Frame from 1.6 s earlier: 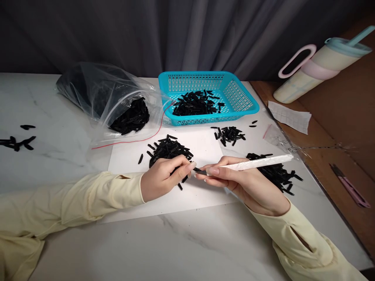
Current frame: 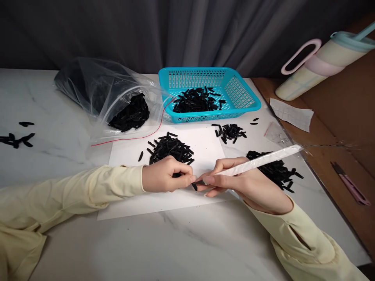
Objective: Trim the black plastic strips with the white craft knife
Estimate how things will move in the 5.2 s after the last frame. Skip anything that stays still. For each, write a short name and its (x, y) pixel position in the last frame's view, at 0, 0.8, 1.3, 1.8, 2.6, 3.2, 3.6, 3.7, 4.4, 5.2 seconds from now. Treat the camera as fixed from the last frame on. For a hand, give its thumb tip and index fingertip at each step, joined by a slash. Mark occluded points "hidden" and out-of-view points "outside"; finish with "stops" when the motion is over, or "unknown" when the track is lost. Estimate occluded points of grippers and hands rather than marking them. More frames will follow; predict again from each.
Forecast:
white craft knife: (247, 166) (225, 168) (231, 166) (232, 167) (231, 167) (269, 172) (277, 177) (277, 177) (278, 179) (222, 182)
black plastic strip: (195, 186) (192, 194) (193, 184) (193, 183) (194, 181) (194, 178) (194, 174) (194, 174) (194, 173) hidden
left hand: (195, 178)/(181, 187) (194, 187)/(184, 195) (197, 169)/(182, 189) (196, 172)/(182, 189) (197, 187)/(188, 191) (197, 181)/(191, 189) (196, 177)/(190, 186) (197, 177)/(190, 186) (196, 176)/(188, 187) (208, 95)/(193, 101)
right hand: (205, 178)/(215, 185) (202, 188)/(207, 187) (202, 185)/(209, 185) (204, 188)/(207, 187) (203, 188)/(206, 186) (209, 177)/(220, 186) (206, 175)/(215, 185) (206, 175)/(215, 185) (206, 174)/(218, 187) (216, 158)/(206, 148)

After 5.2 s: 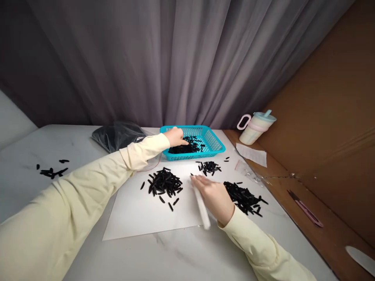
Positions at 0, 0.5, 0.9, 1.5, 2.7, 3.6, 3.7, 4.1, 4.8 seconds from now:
white craft knife: (200, 203) (195, 220) stops
handful of black plastic strips: hidden (176, 144) (172, 169) (176, 176) (164, 184) (162, 185) stops
left hand: (189, 144)/(180, 148) (185, 142)/(184, 139) (186, 159)/(182, 162) (182, 166)/(183, 167) (178, 183)/(173, 189) stops

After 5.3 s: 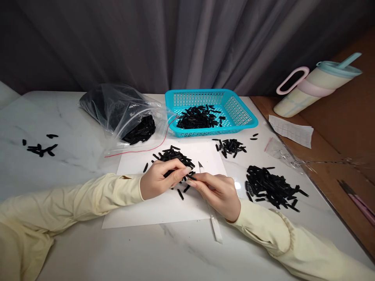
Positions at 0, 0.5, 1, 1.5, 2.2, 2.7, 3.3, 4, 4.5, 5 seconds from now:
left hand: (186, 170)/(183, 180) (187, 169)/(182, 181) (190, 171)/(183, 181) (190, 171)/(185, 186) (192, 170)/(179, 187) (193, 170)/(177, 188) (193, 172)/(181, 187) (189, 173)/(181, 186) (189, 172)/(182, 187) (189, 165)/(177, 177)
right hand: (191, 181)/(191, 184) (189, 185)/(191, 183) (192, 183)/(188, 168) (191, 183)/(202, 184) (191, 184)/(190, 182) (190, 184)/(190, 184) (190, 185)/(190, 185) (193, 185)/(193, 185) (194, 184)/(192, 185) (201, 181)/(201, 184)

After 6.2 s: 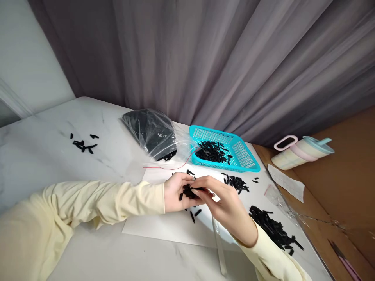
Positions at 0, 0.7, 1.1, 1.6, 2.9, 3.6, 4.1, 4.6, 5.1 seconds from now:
handful of black plastic strips: (188, 191) (193, 201) (192, 203) (194, 198) (193, 194) (193, 194) (194, 195) (194, 195) (193, 190)
left hand: (195, 181)/(202, 181) (205, 194)/(211, 199) (214, 200)/(206, 207) (213, 198)/(204, 209) (214, 195)/(207, 206) (213, 196)/(205, 207) (213, 197)/(205, 208) (213, 198)/(207, 206) (213, 191)/(205, 197)
right hand: (198, 189)/(190, 191) (217, 196)/(216, 200) (218, 204)/(220, 209) (222, 209)/(225, 208) (216, 208)/(213, 205) (218, 210)/(212, 208) (218, 210)/(211, 207) (212, 213)/(215, 203) (219, 208)/(212, 198)

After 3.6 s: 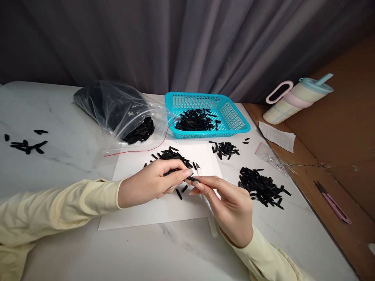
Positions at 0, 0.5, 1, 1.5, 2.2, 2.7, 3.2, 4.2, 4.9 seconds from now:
handful of black plastic strips: (170, 173) (170, 174) (171, 174) (168, 169) (174, 187) (174, 181) (170, 188) stops
black plastic strip: (193, 179) (193, 180) (194, 181) (194, 170) (198, 181) (198, 182) (197, 182) stops
left hand: (193, 170)/(186, 184) (192, 172)/(186, 185) (193, 173)/(188, 182) (192, 165)/(185, 174) (200, 185)/(194, 195) (198, 180)/(195, 192) (198, 175)/(186, 190) (194, 173)/(184, 186) (194, 174)/(185, 186)
right hand: (200, 184)/(193, 184) (201, 184)/(191, 183) (194, 189)/(194, 178) (202, 182)/(192, 173) (189, 187)/(197, 180) (205, 184)/(201, 182) (204, 187)/(203, 189) (203, 185)/(200, 188) (204, 183)/(199, 182)

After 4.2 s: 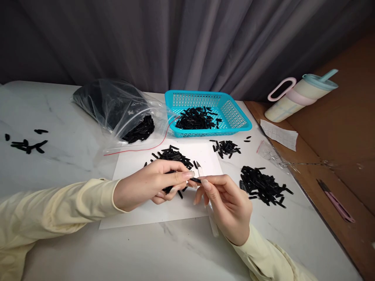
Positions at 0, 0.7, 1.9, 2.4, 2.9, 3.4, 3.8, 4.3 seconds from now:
handful of black plastic strips: (169, 186) (169, 185) (161, 166) (166, 168) (164, 166) (163, 173) (163, 171) (161, 170)
left hand: (195, 172)/(185, 185) (195, 173)/(186, 185) (178, 151)/(178, 156) (178, 156)/(176, 156) (190, 153)/(188, 168) (191, 155)/(188, 175) (191, 157)/(186, 174) (189, 157)/(186, 172)
right hand: (204, 184)/(201, 187) (205, 182)/(200, 181) (159, 183)/(152, 181) (176, 166)/(167, 174) (198, 158)/(197, 162) (199, 163)/(200, 164) (198, 167)/(200, 162) (202, 166)/(203, 158)

